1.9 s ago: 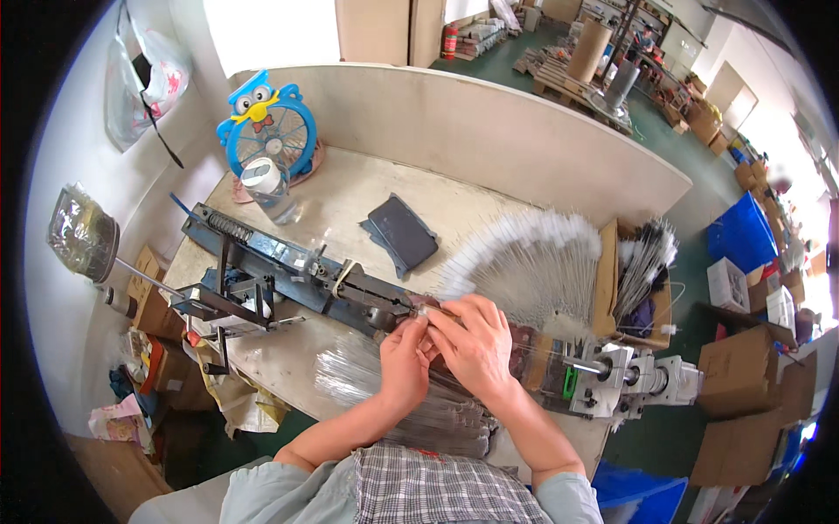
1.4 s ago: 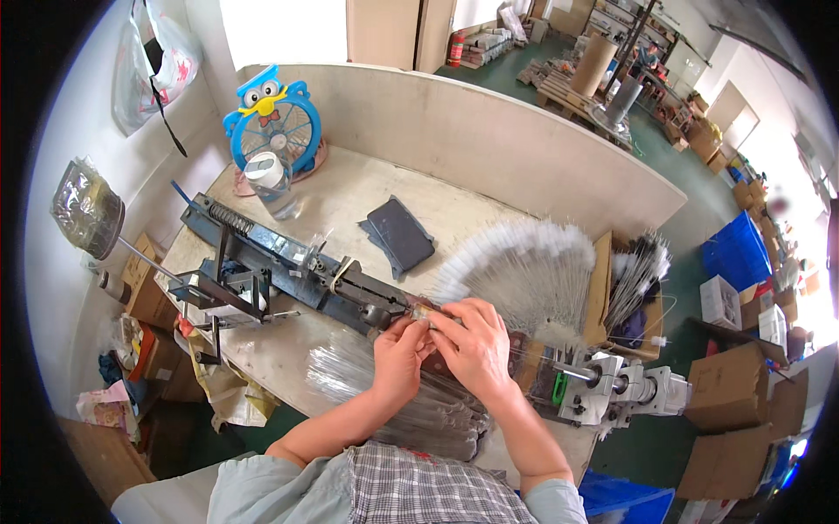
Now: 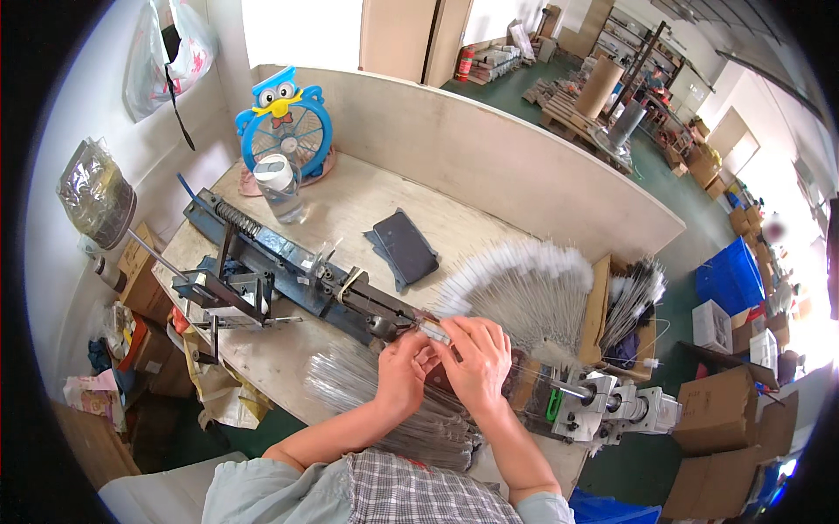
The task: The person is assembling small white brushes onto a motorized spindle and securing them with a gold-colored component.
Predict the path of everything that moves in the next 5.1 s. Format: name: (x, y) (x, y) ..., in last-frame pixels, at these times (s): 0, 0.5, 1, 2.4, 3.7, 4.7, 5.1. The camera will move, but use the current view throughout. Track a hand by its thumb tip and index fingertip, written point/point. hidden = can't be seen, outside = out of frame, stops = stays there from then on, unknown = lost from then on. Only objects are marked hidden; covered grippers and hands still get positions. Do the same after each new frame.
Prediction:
gold-colored bristle holder: (431, 324) (433, 323) (428, 339) (423, 340) stops
white-wrapped clamp handle: hidden hidden hidden (406, 362) (349, 331) (406, 363) (389, 348)
white-bristled wire brush: hidden hidden hidden hidden (503, 370) (499, 358) (441, 336)
left hand: (418, 335)/(426, 335) (429, 336)/(433, 331) (394, 327)/(430, 330) (418, 367)/(414, 359) (502, 359)/(511, 341) (407, 357)/(393, 365) (396, 365)/(394, 359)
right hand: (441, 343)/(447, 325) (452, 348)/(459, 330) (465, 357)/(468, 349) (489, 417)/(486, 410) (528, 376)/(531, 372) (424, 332)/(426, 327) (428, 355)/(432, 344)

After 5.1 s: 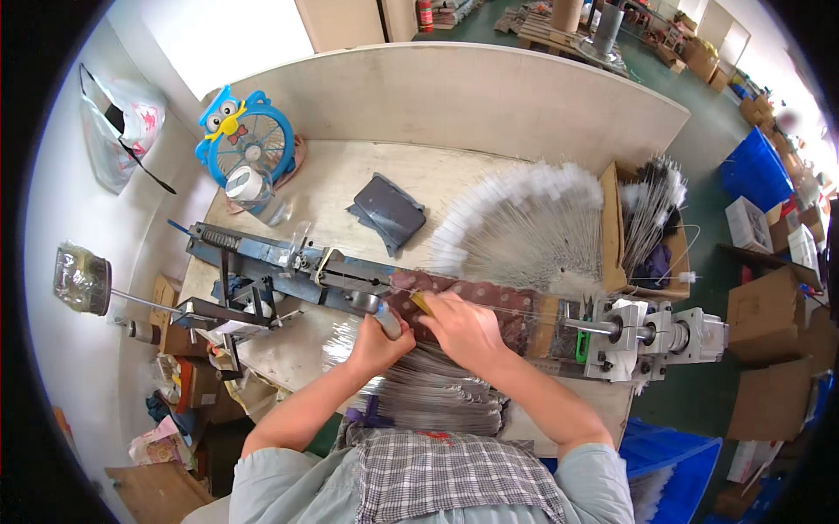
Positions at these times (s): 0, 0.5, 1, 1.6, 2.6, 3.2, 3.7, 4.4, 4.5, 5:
gold-colored bristle holder: (422, 304) (427, 326) (447, 310) (464, 309) (435, 297) (423, 290) (430, 285) (433, 287) (430, 288) (418, 282)
white-wrapped clamp handle: (387, 320) (404, 329) stops
white-bristled wire brush: (498, 309) (498, 309) (498, 309) (498, 309) (421, 292) (413, 292) (417, 294) (424, 297) stops
left hand: (405, 333)/(401, 328) (281, 324)/(292, 327) (332, 331)/(337, 334) (436, 304)/(443, 304) (405, 296)/(418, 296) (413, 300)/(414, 295) (415, 299)/(422, 291) (383, 293)/(418, 288) (372, 296)/(415, 292) (385, 314)/(407, 306)
right hand: (427, 318)/(429, 305) (431, 331)/(438, 323) (457, 317)/(454, 303) (476, 316)/(474, 303) (427, 300)/(429, 280) (433, 308)/(426, 289) (441, 306)/(436, 288) (457, 308)/(455, 293) (459, 312)/(457, 299) (470, 334)/(473, 320)

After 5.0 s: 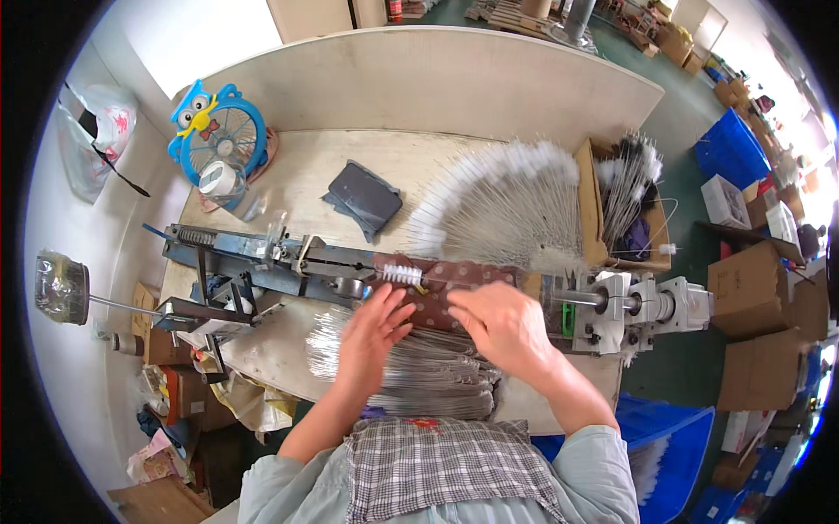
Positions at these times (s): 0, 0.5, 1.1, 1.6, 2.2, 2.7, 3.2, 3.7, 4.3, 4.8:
gold-colored bristle holder: (418, 287) (418, 287) (418, 287) (418, 287) (418, 287) (418, 287) (418, 287) (418, 287) (360, 296) (360, 316)
white-wrapped clamp handle: (390, 315) (390, 315) (399, 322) (305, 302) (305, 302) (305, 302) (389, 318) (377, 307) (383, 315) (383, 315)
white-bristled wire brush: (409, 275) (409, 275) (409, 275) (409, 275) (428, 286) hidden hidden hidden hidden hidden
white-bristled wire brush: hidden hidden hidden (517, 243) (508, 253) (409, 283) (470, 286) (430, 279) stops
black metal crank handle: (215, 376) (200, 356) (214, 377) stops
left hand: (369, 300)/(390, 291) (201, 360)/(203, 353) (399, 306)/(403, 303) (338, 311)/(381, 329) (487, 290)/(486, 287) (425, 324)/(425, 308) (392, 307)/(377, 327) (400, 309)/(395, 310) (264, 317)/(275, 320) (302, 325)/(305, 325)
right hand: (457, 315)/(459, 300) (480, 348)/(477, 343) (498, 345)/(492, 337) (591, 289)/(587, 279) (540, 279)/(542, 271) (430, 292)/(434, 287) (388, 278)/(394, 277) (424, 306)/(426, 300) (409, 291)/(413, 281) (442, 313)/(443, 301)

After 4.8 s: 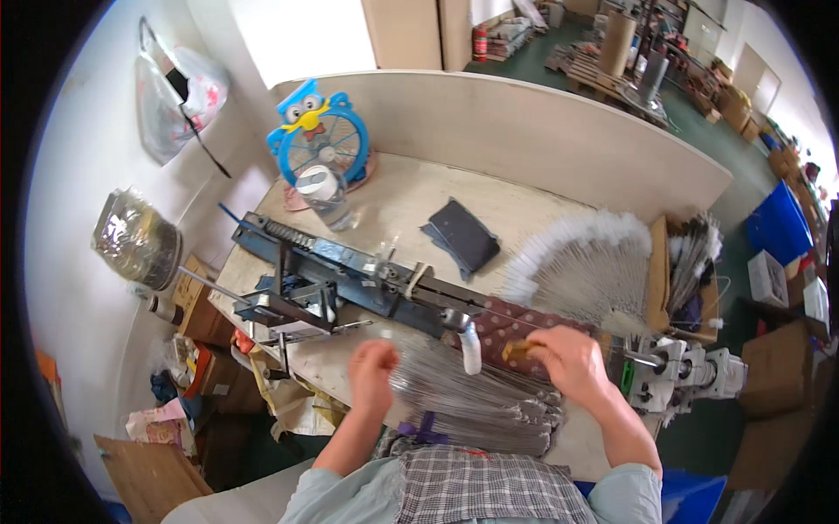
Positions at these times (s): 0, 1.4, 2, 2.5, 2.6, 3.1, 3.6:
gold-colored bristle holder: (518, 348) (510, 322) (505, 315) (499, 314) (496, 312) (506, 314) (509, 314)
white-bristled wire brush: (522, 322) (522, 322) (497, 314) (502, 315) (498, 316) (507, 317) (508, 317)
left hand: (384, 344)/(386, 346) (485, 320)/(504, 332) (485, 320)/(495, 317) (499, 324)/(499, 317) (497, 324)/(498, 317) (495, 322)/(498, 319) (490, 319)/(501, 313)
right hand: (531, 355)/(532, 344) (518, 315)/(517, 316) (510, 328)/(514, 308) (518, 332)/(516, 317) (512, 333)/(510, 315) (514, 329)/(521, 307) (531, 332)/(535, 314)

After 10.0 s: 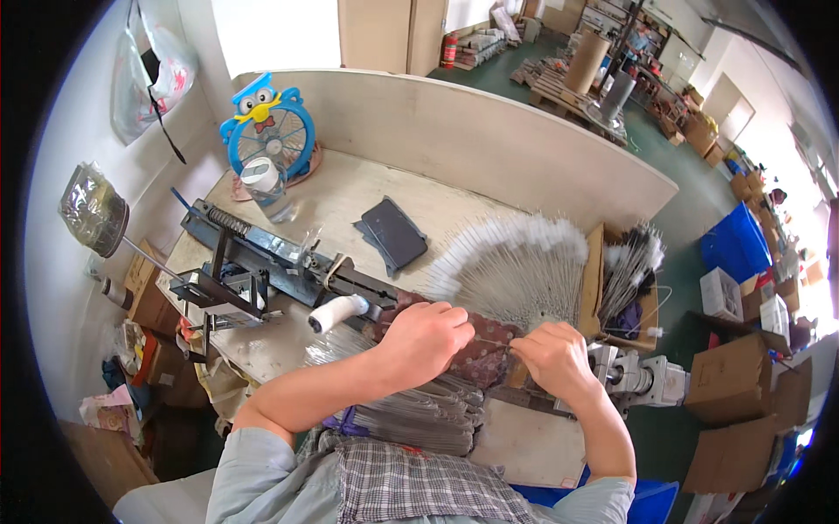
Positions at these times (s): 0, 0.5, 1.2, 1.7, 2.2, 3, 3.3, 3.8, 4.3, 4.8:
gold-colored bristle holder: (422, 320) (422, 320) (422, 320) (423, 318) (429, 316) (425, 358) (450, 313) (462, 323) (431, 292) (428, 313)
white-wrapped clamp handle: (337, 312) (337, 312) (395, 341) (386, 339) (386, 339) (386, 339) (386, 339) (386, 339) hidden hidden
thin wire brush stem: (492, 341) (482, 331) (455, 322) stops
black metal crank handle: (197, 358) (197, 358) (197, 358) (197, 358) (220, 355) hidden hidden hidden (220, 350) (220, 350)
left hand: (454, 346)/(455, 342) (354, 328)/(362, 338) (403, 332)/(402, 328) (313, 327)/(309, 322) (244, 355)/(243, 350) (287, 321)/(288, 334) (415, 330)/(419, 335) (457, 327)/(462, 330) (423, 310)/(431, 314) (408, 310)/(422, 322)
right hand: (523, 352)/(519, 346) (411, 309)/(414, 305) (446, 323)/(445, 317) (421, 325)/(422, 303) (427, 325)/(428, 307) (440, 364)/(436, 356) (465, 324)/(466, 311) (484, 331)/(481, 320) (444, 297)/(449, 293) (435, 307)/(436, 302)

